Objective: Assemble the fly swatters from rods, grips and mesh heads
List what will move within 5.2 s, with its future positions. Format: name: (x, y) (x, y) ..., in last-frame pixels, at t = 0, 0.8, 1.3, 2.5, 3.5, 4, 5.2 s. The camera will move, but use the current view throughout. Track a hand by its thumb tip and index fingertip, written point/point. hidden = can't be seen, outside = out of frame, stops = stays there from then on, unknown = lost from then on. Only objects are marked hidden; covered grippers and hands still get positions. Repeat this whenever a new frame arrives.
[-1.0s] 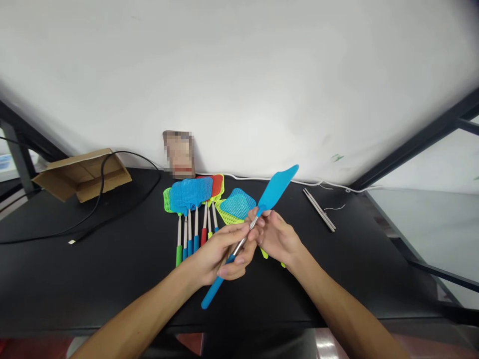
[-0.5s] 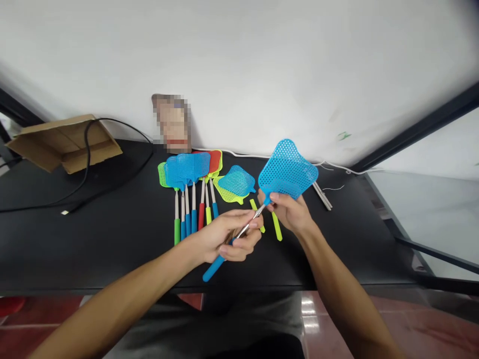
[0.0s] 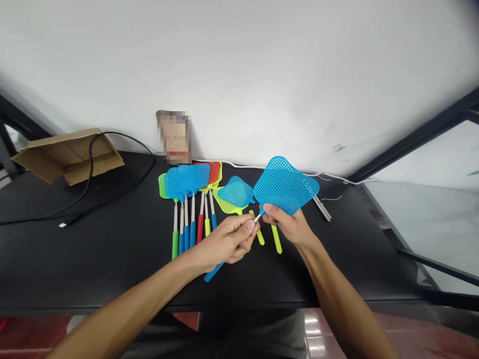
blue fly swatter with blue grip: (257, 218) (246, 209) (188, 208) (186, 210) stops
telescopic metal rod: (317, 204) (317, 204) (317, 204) (317, 204) (321, 199) (318, 192) (236, 210)
left hand: (259, 223)/(249, 238) (247, 213)/(245, 226) (200, 189)/(194, 204) (211, 189)/(201, 200) (245, 220)/(235, 225) (260, 248)/(245, 254) (232, 189)/(230, 199)
right hand: (264, 205)/(276, 220) (255, 198)/(259, 218) (275, 184)/(275, 200) (308, 191)/(315, 193) (309, 191)/(311, 188) (310, 182)/(307, 180) (287, 191)/(291, 203)

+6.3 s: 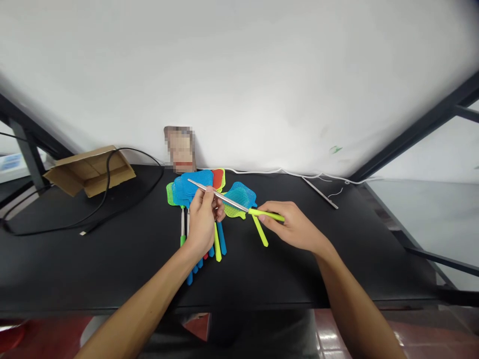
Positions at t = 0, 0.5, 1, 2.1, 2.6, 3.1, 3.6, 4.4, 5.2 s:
telescopic metal rod: (219, 195) (219, 196) (225, 200) (224, 201) (224, 201) (219, 192) (232, 194) (249, 213) (248, 213)
neon yellow grip: (267, 214) (266, 216) (261, 215) (255, 220) (252, 222) (218, 227) (222, 236) (225, 251) (224, 252)
blue mesh swatter head: (240, 195) (240, 195) (240, 195) (240, 195) (240, 195) (240, 195) (245, 192) (274, 177) (274, 177)
left hand: (215, 186)/(215, 196) (216, 187)/(216, 196) (236, 197)/(237, 205) (225, 195)/(232, 204) (227, 195)/(232, 204) (224, 189)/(227, 208) (237, 199)/(240, 201) (250, 215)/(257, 214) (252, 213)/(257, 218)
right hand: (261, 216)/(258, 223) (261, 215)/(258, 221) (253, 215)/(250, 222) (248, 219)/(252, 223) (246, 218)/(248, 225) (256, 189)/(259, 195) (249, 188)/(258, 191) (277, 180)/(279, 188) (276, 181)/(277, 190)

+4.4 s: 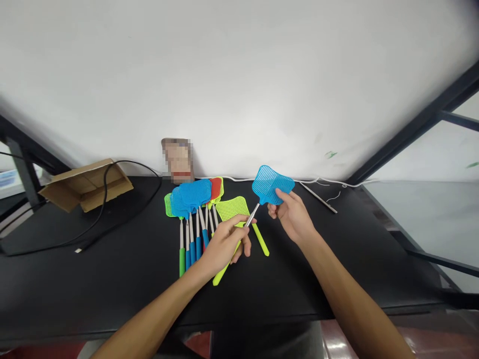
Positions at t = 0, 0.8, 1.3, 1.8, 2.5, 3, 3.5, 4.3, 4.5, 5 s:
telescopic metal rod: (249, 222) (248, 222) (248, 223) (248, 223) (246, 226) (243, 228) (245, 228) (247, 236) (246, 236) (240, 231)
neon yellow grip: (226, 263) (224, 264) (224, 266) (224, 265) (223, 268) (224, 272) (222, 279) (225, 280) (226, 279) (229, 277)
blue mesh swatter head: (272, 185) (272, 185) (272, 185) (271, 186) (270, 189) (258, 184) (263, 185) (273, 194) (271, 196) (254, 186)
left hand: (250, 225)/(257, 223) (252, 222)/(257, 227) (252, 222)/(257, 227) (251, 221)/(258, 227) (253, 224)/(257, 230) (248, 220)/(252, 229) (247, 224)/(243, 236) (258, 228)/(254, 245) (256, 228)/(252, 245) (249, 225)/(243, 243)
right hand: (275, 188)/(278, 196) (274, 190)/(276, 198) (274, 190)/(277, 198) (273, 191)/(276, 200) (268, 197)/(274, 210) (273, 191)/(262, 213) (258, 202)/(256, 221) (260, 209)/(273, 224) (259, 211)/(271, 224) (252, 213)/(258, 231)

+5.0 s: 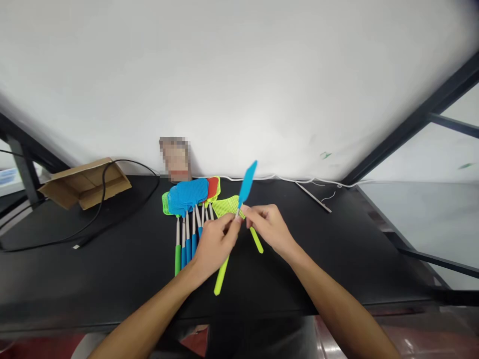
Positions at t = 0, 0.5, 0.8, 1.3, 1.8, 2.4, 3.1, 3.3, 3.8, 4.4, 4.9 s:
telescopic metal rod: (234, 227) (215, 213) (223, 218) (224, 229) (217, 219) (213, 217) (199, 214) (197, 215) (194, 217) stops
neon yellow grip: (222, 271) (212, 251) (215, 263) (205, 273) (205, 261) (204, 261) (198, 252) (196, 253) (193, 253) stops
blue mesh swatter head: (248, 183) (218, 173) (228, 182) (241, 197) (226, 187) (223, 184) (198, 183) (197, 186) (192, 190) stops
left hand: (242, 221)/(236, 239) (222, 206)/(218, 213) (231, 217)/(218, 222) (234, 223)/(220, 238) (223, 211)/(211, 228) (219, 207)/(212, 223) (201, 207)/(198, 213) (199, 208)/(195, 215) (197, 207)/(190, 218) (197, 202)/(191, 208) (222, 212)/(221, 216)
right hand: (245, 210)/(251, 227) (256, 197)/(259, 214) (253, 202)/(256, 217) (254, 201)/(257, 215) (253, 202)/(256, 216) (253, 203)/(255, 216) (252, 203)/(255, 217) (252, 203)/(255, 217) (252, 204)/(256, 218) (247, 213)/(255, 223) (249, 221)/(254, 227)

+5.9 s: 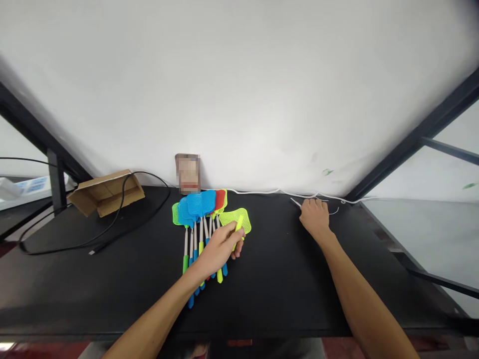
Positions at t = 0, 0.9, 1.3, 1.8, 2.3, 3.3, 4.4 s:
telescopic metal rod: (308, 211) (281, 210) (281, 210) (281, 211) (281, 212) (272, 212) (270, 220)
left hand: (244, 231)/(245, 241) (248, 235)/(251, 231) (248, 235)/(250, 233) (246, 234)/(249, 232) (247, 235)/(250, 232) (243, 231)/(247, 229) (246, 235)/(251, 231)
right hand: (304, 208)/(303, 208) (289, 200)/(275, 211) (283, 201)/(273, 213) (282, 204)/(271, 214) (281, 204)/(270, 215) (270, 212)/(266, 213) (252, 226)/(258, 232)

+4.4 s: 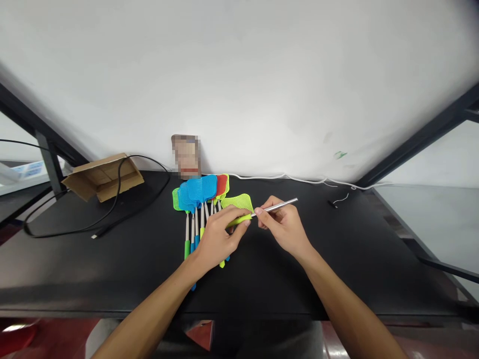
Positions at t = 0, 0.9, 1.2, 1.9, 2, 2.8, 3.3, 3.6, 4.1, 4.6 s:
telescopic metal rod: (275, 206) (213, 178) (205, 183) (230, 192) (232, 193) (253, 220) (243, 227) (250, 222) (237, 216) (239, 216)
neon yellow grip: (239, 220) (213, 218) (211, 220) (219, 232) (220, 235) (212, 265) (211, 265) (207, 268) (217, 258) (226, 259)
neon yellow mesh swatter head: (237, 206) (237, 206) (237, 206) (247, 208) (247, 208) (246, 206) (246, 206) (246, 206) (249, 208) (250, 218)
left hand: (248, 221)/(253, 217) (218, 194)/(221, 192) (213, 193)/(212, 191) (231, 199)/(234, 199) (233, 200)/(237, 202) (251, 219)/(247, 239) (249, 216)/(245, 235) (252, 221)/(245, 239) (243, 209)/(246, 220) (243, 209)/(246, 216)
right hand: (255, 212)/(261, 219) (256, 205)/(252, 218) (252, 203)/(252, 211) (245, 221)/(256, 203) unknown

